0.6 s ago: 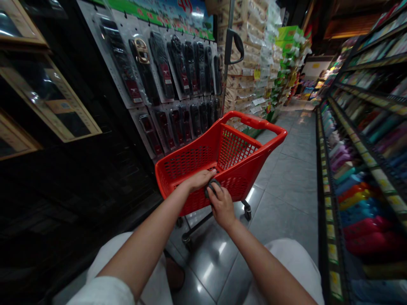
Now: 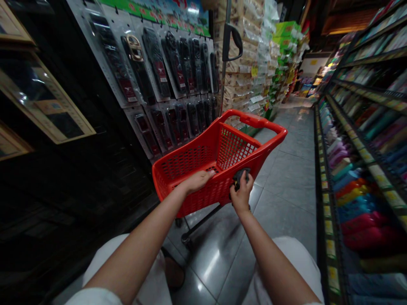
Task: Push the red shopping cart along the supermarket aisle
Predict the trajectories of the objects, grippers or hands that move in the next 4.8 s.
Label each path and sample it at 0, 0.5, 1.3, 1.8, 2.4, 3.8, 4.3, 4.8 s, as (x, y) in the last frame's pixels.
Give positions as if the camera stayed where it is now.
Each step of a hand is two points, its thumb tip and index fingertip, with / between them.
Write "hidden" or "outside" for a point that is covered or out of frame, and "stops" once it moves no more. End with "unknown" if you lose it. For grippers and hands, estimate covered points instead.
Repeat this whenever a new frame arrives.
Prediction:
red shopping cart: (213, 164) (213, 164) (213, 161) (213, 159) (215, 160) (217, 158) stops
dark gray cleaning cloth: (240, 179) (241, 190) (251, 179) (251, 178) (257, 165) (220, 204) (219, 210) (219, 208)
left hand: (217, 171)/(211, 186) (218, 172)/(209, 186) (226, 168)/(223, 175) (228, 166)/(223, 176) (230, 166)/(225, 176) stops
right hand: (234, 186)/(242, 171) (238, 189)/(246, 177) (248, 181)/(258, 170) (251, 174)/(259, 162) (254, 170)/(263, 153) (220, 203)/(229, 193) (221, 208)/(230, 198) (221, 206)/(230, 197)

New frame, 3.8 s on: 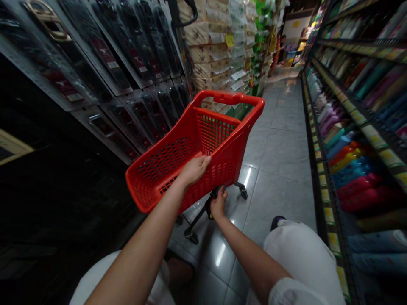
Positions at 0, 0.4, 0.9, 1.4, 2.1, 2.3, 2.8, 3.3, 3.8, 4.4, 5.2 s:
dark gray cleaning cloth: (214, 198) (215, 204) (215, 202) (224, 194) (237, 181) (232, 188) (228, 187) (230, 187) (230, 186) (229, 185) (221, 174)

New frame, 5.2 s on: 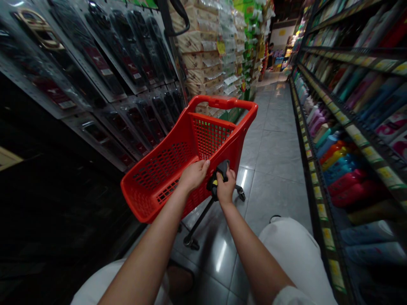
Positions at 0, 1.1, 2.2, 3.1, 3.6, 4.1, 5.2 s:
dark gray cleaning cloth: (218, 176) (211, 189) (215, 176) (212, 197) (213, 194) (214, 192) (212, 180)
left hand: (209, 161)/(208, 171) (191, 182)/(191, 195) (207, 172)/(208, 183) unknown
right hand: (220, 173)/(224, 166) (208, 185)/(217, 175) (211, 178)/(218, 164) (210, 196)/(213, 182) unknown

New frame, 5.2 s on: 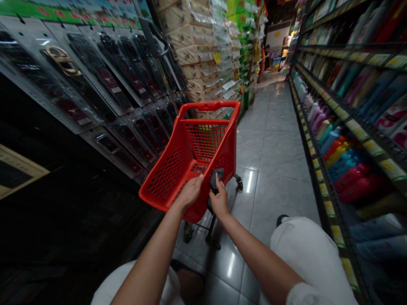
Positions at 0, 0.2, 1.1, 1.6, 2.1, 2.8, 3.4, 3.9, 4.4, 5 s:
red shopping cart: (196, 160) (195, 161) (190, 162) (190, 166) (189, 166) (187, 164) (189, 161) (191, 159) (193, 158) (195, 157)
dark gray cleaning cloth: (216, 181) (211, 187) (218, 152) (198, 197) (195, 210) (207, 191) (217, 167) (200, 203) (221, 169) (224, 174)
left hand: (205, 175)/(206, 187) (204, 174)/(207, 186) (201, 176)/(204, 186) (195, 173)/(203, 184) (187, 175)/(206, 175) (201, 180)/(207, 171) (203, 180)/(207, 171) stops
right hand: (210, 192)/(214, 174) (211, 196)/(211, 178) (225, 162)/(215, 148) (211, 205)/(193, 190) (209, 224)/(188, 206) (211, 200)/(204, 182) (219, 169)/(215, 159) (209, 215)/(197, 196) (221, 170)/(221, 155) (221, 176)/(222, 162)

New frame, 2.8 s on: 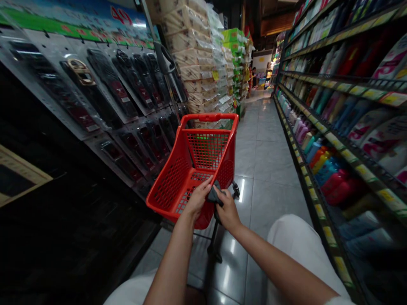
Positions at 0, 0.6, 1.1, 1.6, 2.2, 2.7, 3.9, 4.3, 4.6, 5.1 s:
red shopping cart: (198, 169) (199, 166) (201, 165) (203, 163) (205, 162) stops
dark gray cleaning cloth: (215, 195) (223, 173) (208, 207) (226, 175) (228, 180) (211, 201) (225, 172) (224, 187) (223, 183) (221, 192)
right hand: (218, 204)/(212, 186) (225, 175)/(221, 165) (216, 220)/(205, 200) (225, 176)/(226, 161) (226, 181)/(226, 168) (213, 216)/(211, 193) (224, 177)/(226, 163) (223, 182)/(223, 171) (221, 187)/(223, 172) (219, 194)/(221, 181)

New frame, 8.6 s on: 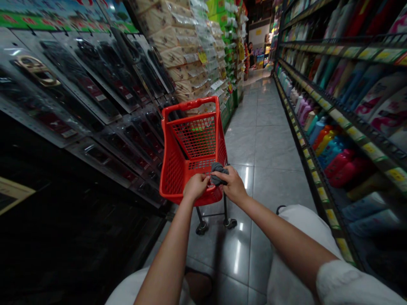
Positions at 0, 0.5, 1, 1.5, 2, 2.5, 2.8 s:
red shopping cart: (193, 154) (194, 151) (196, 151) (197, 151) (195, 150) stops
dark gray cleaning cloth: (218, 174) (223, 177) (225, 171) (225, 172) (226, 180) (228, 180) (226, 197)
left hand: (210, 177)/(210, 185) (209, 171)/(211, 178) (219, 176)/(216, 184) (221, 177)/(218, 184) (220, 176)/(218, 184) (221, 175)/(219, 182) (222, 173)/(219, 180)
right hand: (224, 182)/(211, 173) (227, 189)/(219, 175) (225, 182)/(218, 168) (226, 183)/(219, 167) (225, 183)/(221, 170) (226, 182)/(224, 172) (224, 190)/(224, 182)

